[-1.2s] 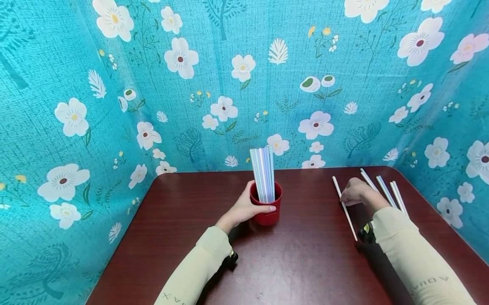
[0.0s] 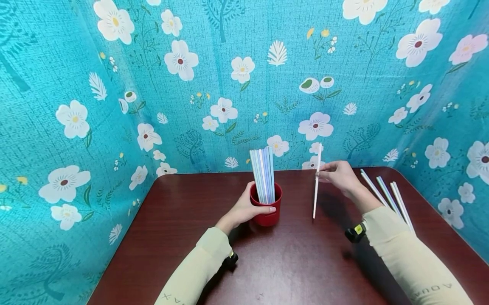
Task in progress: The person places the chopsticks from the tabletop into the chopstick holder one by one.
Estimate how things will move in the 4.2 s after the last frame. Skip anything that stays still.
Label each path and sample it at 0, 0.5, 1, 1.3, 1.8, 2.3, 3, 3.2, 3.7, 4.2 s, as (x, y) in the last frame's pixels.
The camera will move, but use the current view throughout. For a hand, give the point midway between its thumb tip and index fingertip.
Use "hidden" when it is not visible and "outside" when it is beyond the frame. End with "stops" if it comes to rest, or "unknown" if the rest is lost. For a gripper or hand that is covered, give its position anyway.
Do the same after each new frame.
white straw-like chopstick: (317, 181) (303, 160) (293, 150) (286, 158) (278, 172) (276, 177) (274, 179) stops
right hand: (322, 172) (309, 153) (299, 145) (292, 153) (283, 167) (280, 174) (279, 177) (278, 178) (281, 174) (298, 170)

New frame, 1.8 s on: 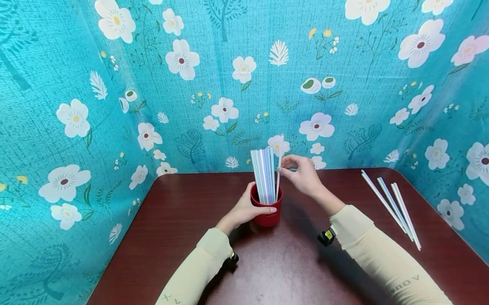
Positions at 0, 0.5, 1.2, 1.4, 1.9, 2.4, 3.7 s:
white straw-like chopstick: (279, 172) (277, 177) (275, 180) (274, 180) (274, 180) (274, 180) hidden
right hand: (284, 167) (281, 174) (279, 177) (279, 179) (282, 174) (299, 171) (375, 185)

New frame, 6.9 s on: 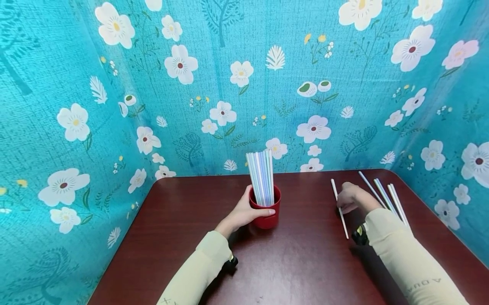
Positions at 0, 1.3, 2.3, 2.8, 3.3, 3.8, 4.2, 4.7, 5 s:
white straw-like chopstick: (340, 208) (314, 186) (301, 163) (293, 153) (285, 158) (279, 168) (276, 172) (276, 175) (275, 176)
right hand: (345, 202) (318, 183) (305, 162) (296, 153) (289, 160) (283, 168) (280, 173) (280, 175) (279, 177)

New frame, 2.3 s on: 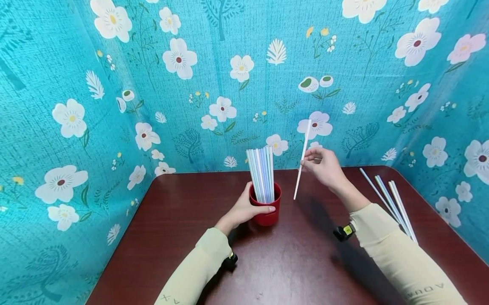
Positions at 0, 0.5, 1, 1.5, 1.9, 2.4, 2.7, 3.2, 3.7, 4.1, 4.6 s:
white straw-like chopstick: (302, 160) (294, 150) (286, 155) (279, 165) (277, 169) (276, 172) (275, 174) (272, 178) stops
right hand: (306, 159) (297, 151) (290, 157) (284, 165) (281, 170) (280, 173) (280, 174) (277, 179) (277, 182) (280, 181) (305, 172)

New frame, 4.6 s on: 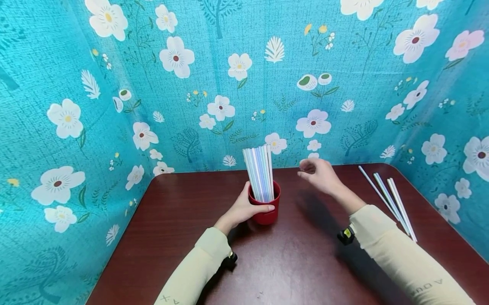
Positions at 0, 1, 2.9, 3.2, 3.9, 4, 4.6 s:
light blue straw-like chopstick: (379, 194) (379, 194) hidden hidden (349, 200) (345, 201) (332, 195)
right hand: (304, 170) (366, 174) unknown

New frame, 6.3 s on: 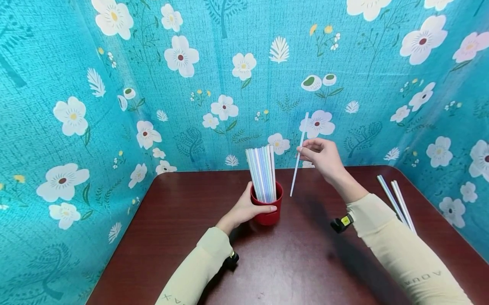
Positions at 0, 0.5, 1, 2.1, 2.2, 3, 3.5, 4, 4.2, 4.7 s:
light blue straw-like chopstick: (299, 155) (289, 152) (283, 159) (276, 174) stops
right hand: (303, 147) (294, 146) (287, 154) (279, 170) (279, 171) (278, 175) (281, 172) (303, 168) (318, 169) (344, 173)

